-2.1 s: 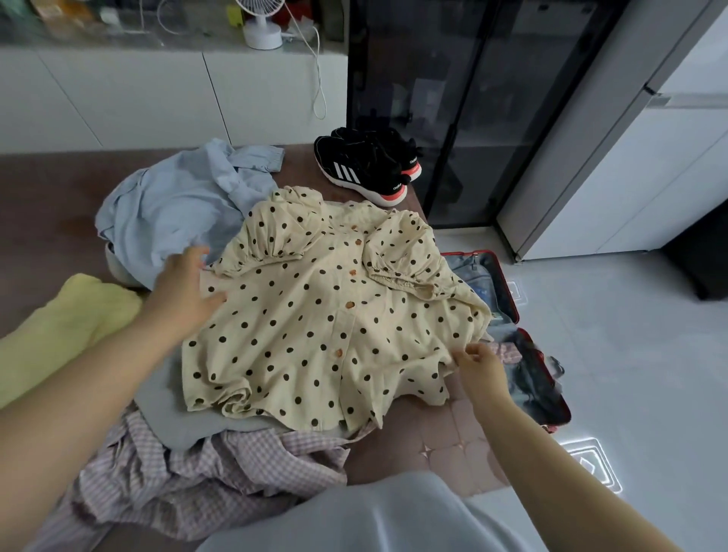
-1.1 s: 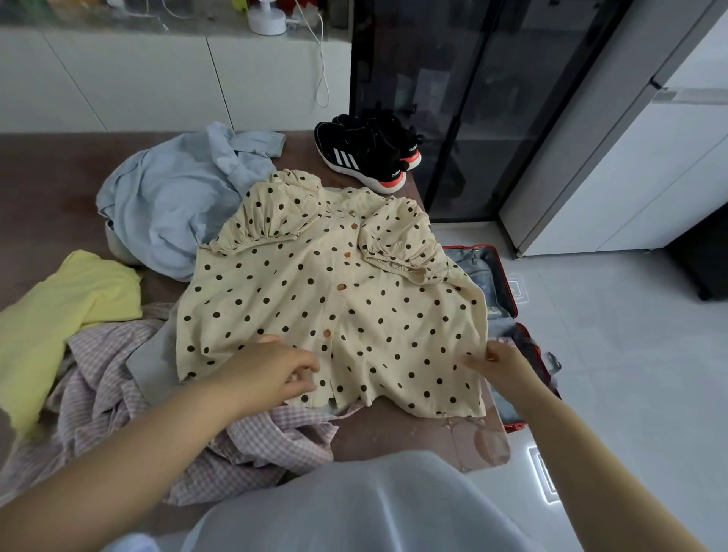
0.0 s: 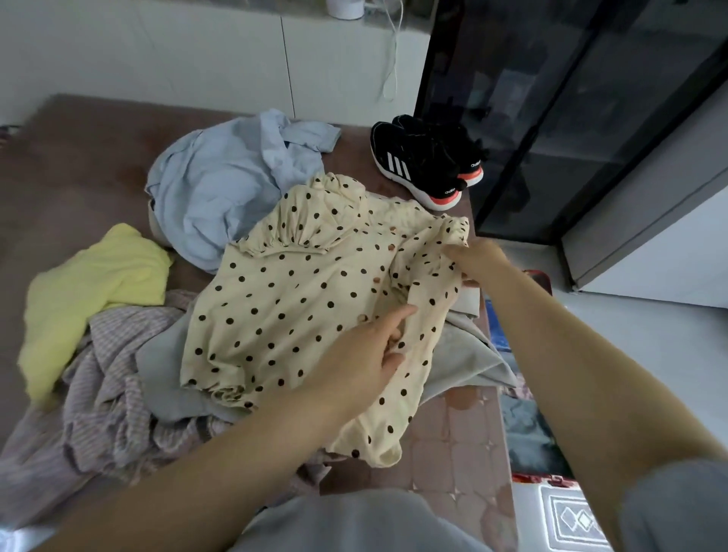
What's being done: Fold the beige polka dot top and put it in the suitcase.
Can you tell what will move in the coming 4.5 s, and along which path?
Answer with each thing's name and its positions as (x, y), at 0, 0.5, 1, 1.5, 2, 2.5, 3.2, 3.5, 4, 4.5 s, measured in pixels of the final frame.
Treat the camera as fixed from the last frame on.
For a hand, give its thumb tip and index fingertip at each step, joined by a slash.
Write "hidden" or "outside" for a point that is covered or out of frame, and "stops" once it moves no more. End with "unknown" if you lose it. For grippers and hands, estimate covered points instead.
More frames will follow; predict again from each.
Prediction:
beige polka dot top: (330, 310) (326, 300) (288, 308) (299, 298) (287, 279) (280, 282) (327, 209) (328, 228) (339, 221) (386, 370)
left hand: (405, 343)/(421, 294) (296, 307)/(302, 313) (200, 304)/(192, 305) (218, 351)/(233, 323) (222, 424)/(253, 325) (187, 353)/(213, 339) (297, 118)/(290, 112) (303, 140)/(289, 124) (254, 259)/(283, 218) (258, 445)/(313, 424)
right hand: (444, 247)/(455, 254) (412, 165)/(410, 166) (312, 267)/(325, 230) (374, 428)/(300, 384) (323, 335)/(326, 341) (320, 310)/(321, 338) (420, 165)/(418, 190) (403, 190)/(410, 200) (397, 236)/(401, 246) (480, 411)/(475, 421)

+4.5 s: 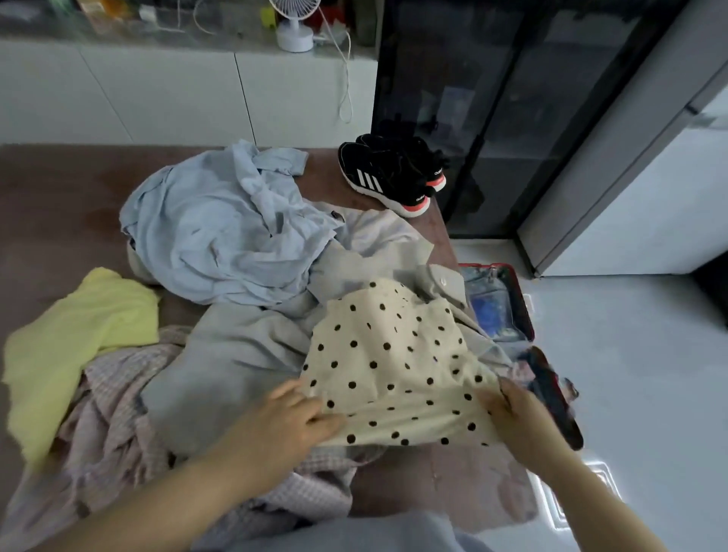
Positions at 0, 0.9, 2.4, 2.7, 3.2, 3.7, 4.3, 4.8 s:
beige polka dot top: (392, 370) (384, 385) (393, 364) (418, 408) (398, 369) (397, 373) (418, 381) (511, 425)
left hand: (282, 463)/(335, 431) (354, 311)/(348, 304) (357, 446)/(372, 390) (370, 444)/(354, 447) (346, 331)/(335, 313) (383, 385)/(362, 357) (387, 386)/(347, 364) (472, 422)/(445, 407)
right hand: (485, 390)/(483, 400) (452, 327)/(451, 320) (462, 429)/(452, 416) (502, 418)/(514, 436) (446, 367)/(454, 334) (428, 381)/(424, 338) (460, 382)/(466, 375) (555, 435)/(541, 427)

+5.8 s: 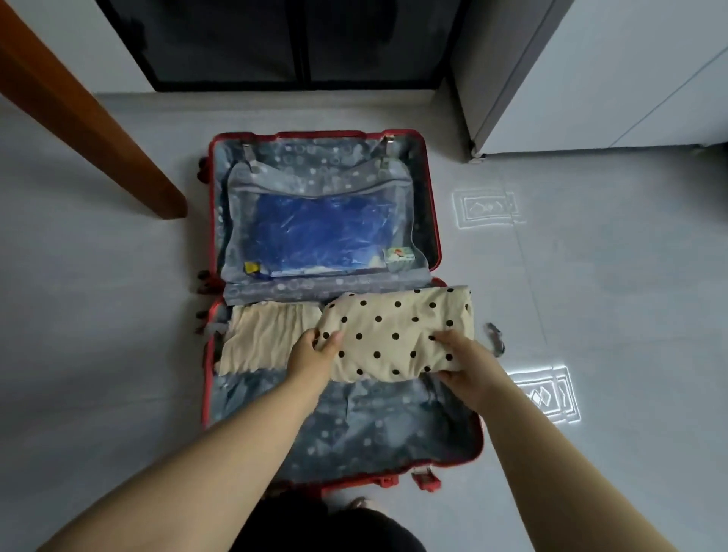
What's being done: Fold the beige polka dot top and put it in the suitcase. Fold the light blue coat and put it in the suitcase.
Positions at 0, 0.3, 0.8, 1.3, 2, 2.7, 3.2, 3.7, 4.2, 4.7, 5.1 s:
beige polka dot top: (392, 333) (371, 325) (356, 340) (356, 340) (356, 340) hidden hidden hidden hidden hidden hidden
left hand: (339, 326)/(321, 324) (337, 319)/(323, 295) (331, 354)/(331, 319) unknown
right hand: (432, 337)/(430, 334) (406, 326)/(433, 316) (366, 376)/(383, 339) unknown

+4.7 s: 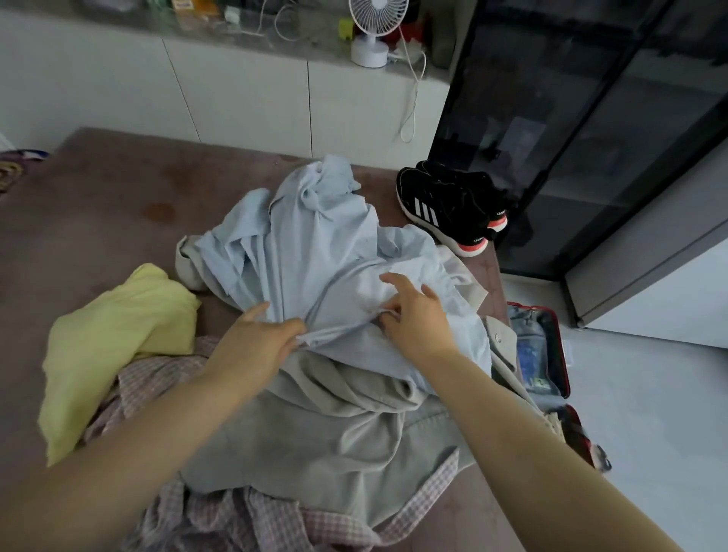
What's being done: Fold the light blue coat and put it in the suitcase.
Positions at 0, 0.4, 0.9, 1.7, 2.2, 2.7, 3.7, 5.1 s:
light blue hooded coat: (332, 273) (316, 303) (349, 318) (337, 335) (339, 326) (333, 364) (308, 359) (350, 338)
left hand: (298, 333)/(291, 341) (290, 454)/(301, 464) (328, 248)/(324, 228) (232, 369)/(225, 379) (294, 315)/(295, 284) (346, 499)/(367, 489) (143, 292)/(125, 276) (136, 229)/(132, 220)
right hand: (388, 311)/(382, 274) (369, 296)/(382, 253) (350, 421)/(346, 401) (423, 332)/(446, 306) (301, 405)/(286, 397) (384, 322)/(384, 291) (321, 304)/(334, 274) (502, 228)/(518, 238)

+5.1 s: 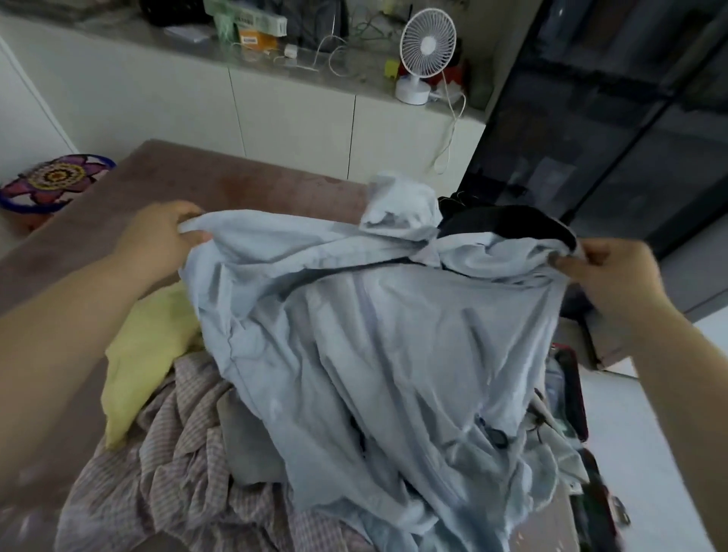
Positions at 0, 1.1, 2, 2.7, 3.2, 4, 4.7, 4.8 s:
light blue hooded coat: (381, 353) (425, 374) (410, 365) (406, 350) (433, 360) (427, 344) (414, 365) (409, 367)
left hand: (215, 232)/(209, 224) (339, 263)/(338, 251) (332, 269)/(330, 240) (300, 236)/(293, 202) (486, 276)/(493, 251) (471, 142)/(473, 129) (329, 298)/(335, 256) (307, 304)/(323, 267)
right hand: (547, 258)/(561, 269) (585, 200)/(588, 200) (531, 301)/(559, 272) (639, 252)/(634, 249) (577, 252)/(567, 256) (570, 283)/(576, 270) (552, 365)/(541, 341) (523, 338)/(516, 306)

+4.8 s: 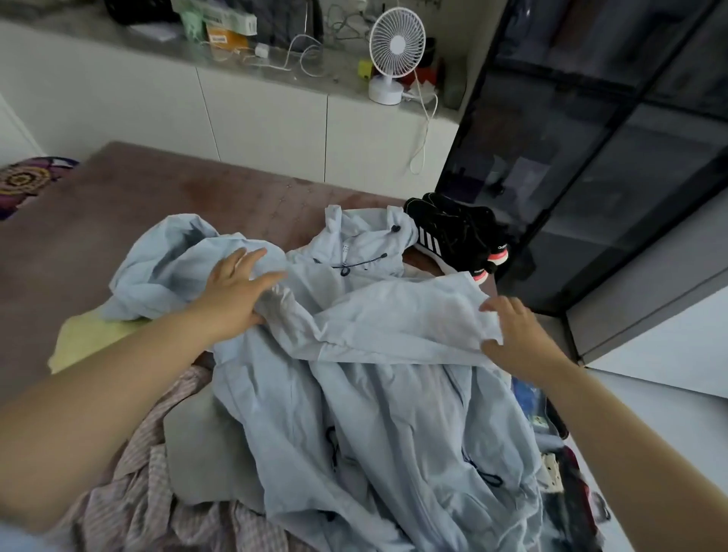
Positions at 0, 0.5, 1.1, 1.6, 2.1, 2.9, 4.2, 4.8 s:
light blue hooded coat: (370, 376) (350, 363) (329, 357) (326, 372) (345, 385) (360, 380) (354, 361) (354, 358)
left hand: (264, 313)/(281, 274) (204, 374)/(238, 348) (147, 256)/(140, 245) (175, 264)/(182, 241) (246, 535)/(299, 440) (260, 304)/(250, 309) (331, 373)/(325, 310) (232, 173)/(214, 158)
right hand: (485, 342)/(478, 310) (426, 389)/(423, 378) (280, 384)/(278, 349) (262, 320)/(273, 299) (291, 348)/(302, 321) (425, 328)/(458, 325) (378, 220)/(407, 223) (415, 319)/(391, 335)

